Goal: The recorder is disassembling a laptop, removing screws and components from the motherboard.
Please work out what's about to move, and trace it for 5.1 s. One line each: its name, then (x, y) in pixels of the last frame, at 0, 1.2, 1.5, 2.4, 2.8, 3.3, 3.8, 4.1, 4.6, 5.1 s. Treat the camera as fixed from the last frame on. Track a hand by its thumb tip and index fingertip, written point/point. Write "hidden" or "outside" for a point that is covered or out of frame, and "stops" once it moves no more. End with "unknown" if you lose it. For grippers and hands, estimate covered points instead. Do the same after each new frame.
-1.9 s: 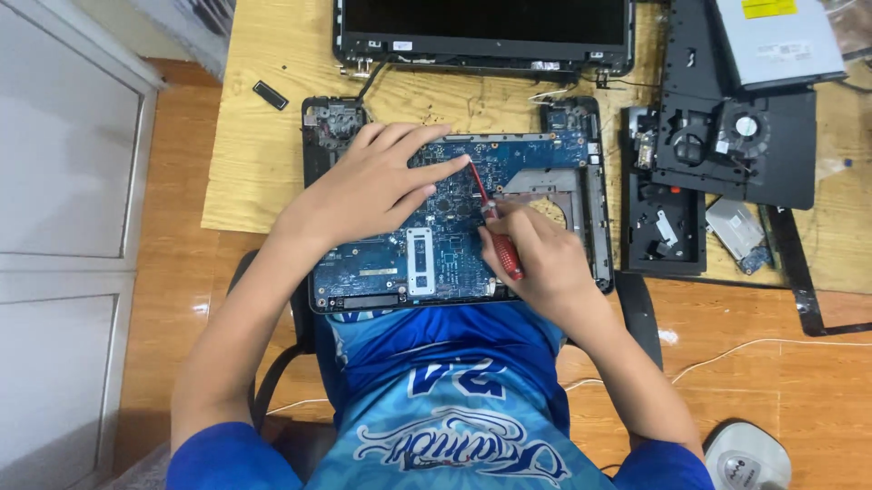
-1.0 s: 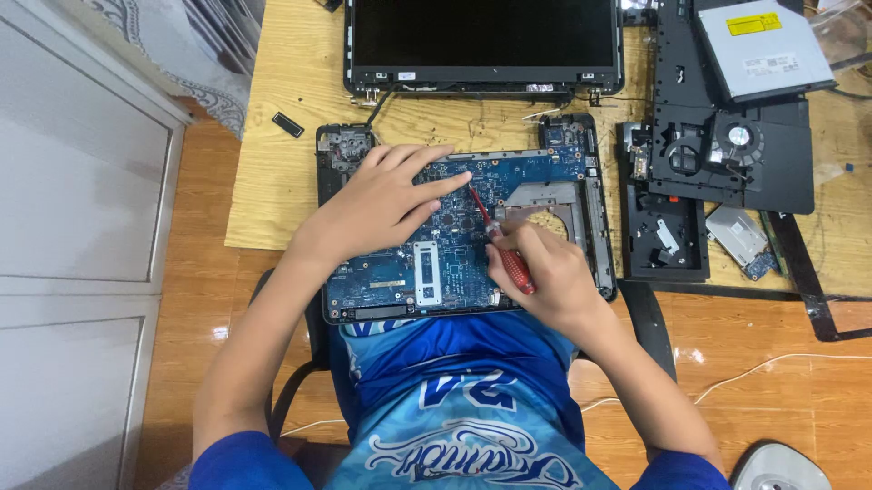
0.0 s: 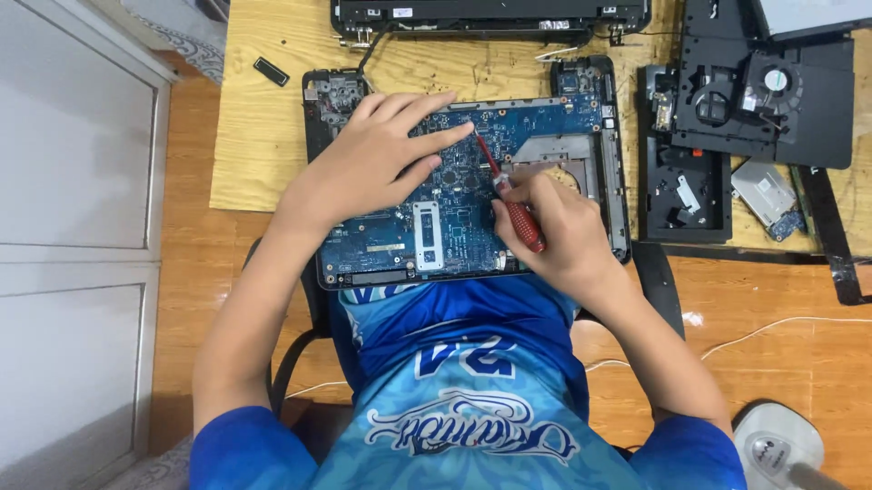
red-handled screwdriver: (508, 195) (507, 197) (504, 197) (496, 208) stops
left hand: (436, 161)/(471, 131) (437, 161)/(467, 124) (437, 164)/(459, 119) (439, 166)/(450, 140) stops
right hand: (495, 208)/(517, 192) (492, 211)/(512, 198) (491, 211)/(511, 199) (487, 220)/(503, 208) stops

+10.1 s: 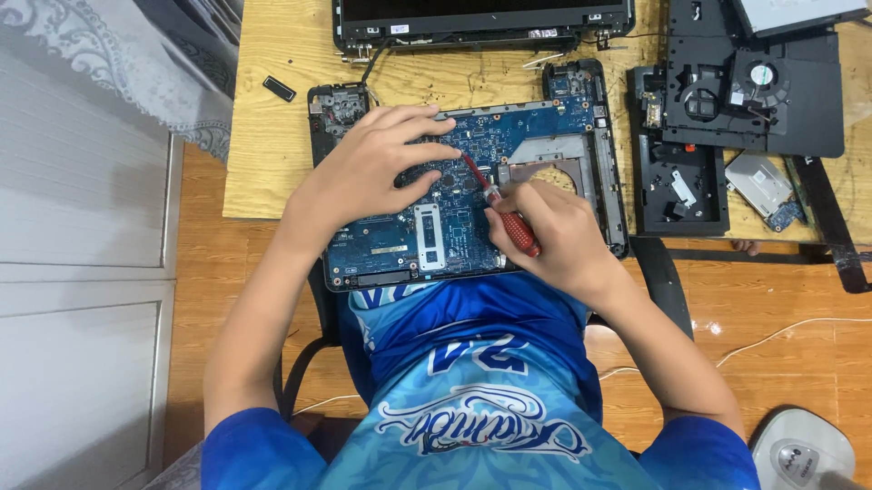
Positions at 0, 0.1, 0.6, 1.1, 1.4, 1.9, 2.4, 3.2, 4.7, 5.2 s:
left hand: (438, 179)/(454, 156) (437, 177)/(454, 155) (436, 177)/(454, 152) (435, 176)/(454, 153) (436, 176)/(454, 151) (436, 176)/(454, 151) (436, 193)/(457, 149) (458, 198)/(465, 141) (460, 203)/(466, 130) (460, 201)/(471, 130)

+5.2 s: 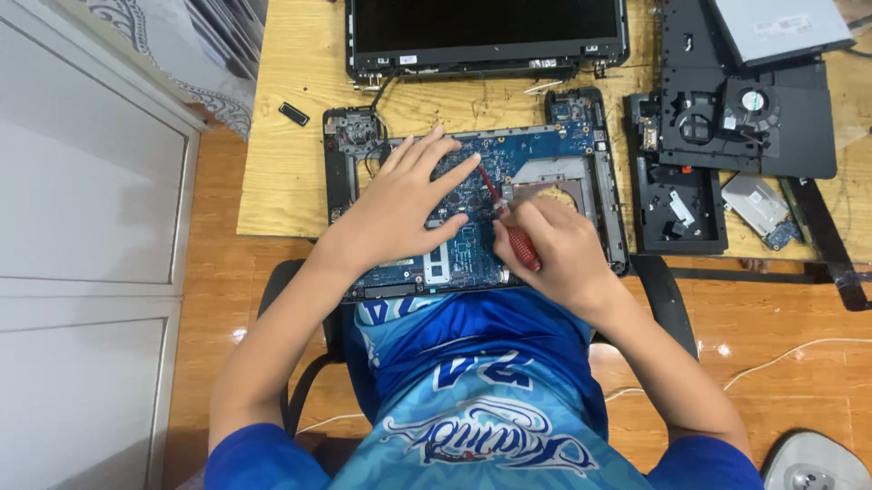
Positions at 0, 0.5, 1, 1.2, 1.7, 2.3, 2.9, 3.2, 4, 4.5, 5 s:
red-handled screwdriver: (507, 216) (505, 211) (506, 213) (506, 210) (503, 213) (503, 207) (502, 210) (501, 209) (512, 216) (525, 223) (517, 225)
left hand: (465, 220)/(474, 154) (464, 220)/(465, 148) (464, 219)/(469, 151) (464, 220)/(469, 150) (463, 221)/(469, 150) (462, 219)/(466, 149) (462, 219)/(467, 151) (462, 220)/(467, 150) (459, 222)/(467, 154) (464, 222)/(469, 175) (465, 223)/(471, 174)

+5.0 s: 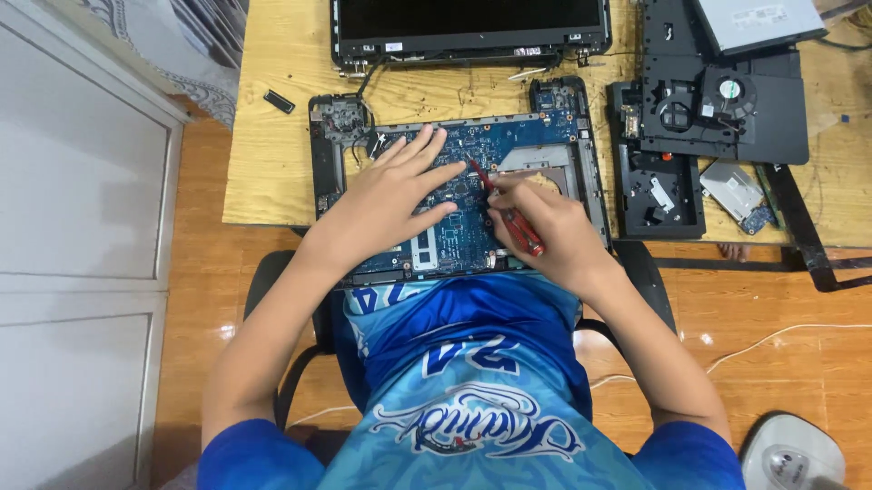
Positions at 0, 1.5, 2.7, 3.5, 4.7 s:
left hand: (456, 210)/(462, 162) (467, 224)/(461, 161) (466, 225)/(461, 161) (465, 225)/(450, 171) (466, 224)/(448, 177)
right hand: (494, 221)/(500, 202) (494, 224)/(499, 205) (494, 226)/(498, 205) (495, 226)/(501, 208) (493, 237)/(500, 222)

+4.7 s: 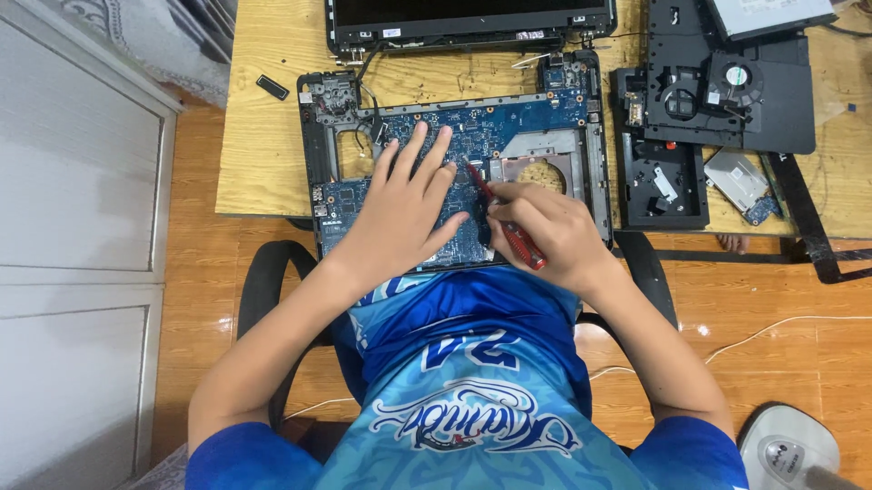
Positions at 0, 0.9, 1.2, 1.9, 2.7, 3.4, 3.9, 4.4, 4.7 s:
red-handled screwdriver: (501, 215) (510, 218) (511, 220) (535, 200) (518, 95) (523, 96) (519, 96) (515, 99) (533, 91)
left hand: (464, 217)/(446, 168) (463, 218)/(461, 159) (462, 217)/(463, 159) (460, 217)/(459, 154) (459, 219)/(449, 151) stops
right hand: (492, 231)/(500, 215) (500, 219)/(510, 211) (498, 222)/(507, 211) (506, 202)/(518, 193) (480, 78)/(503, 115) (484, 80)/(505, 118) (481, 79)/(499, 118) (474, 88)/(494, 124) (497, 73)/(515, 115)

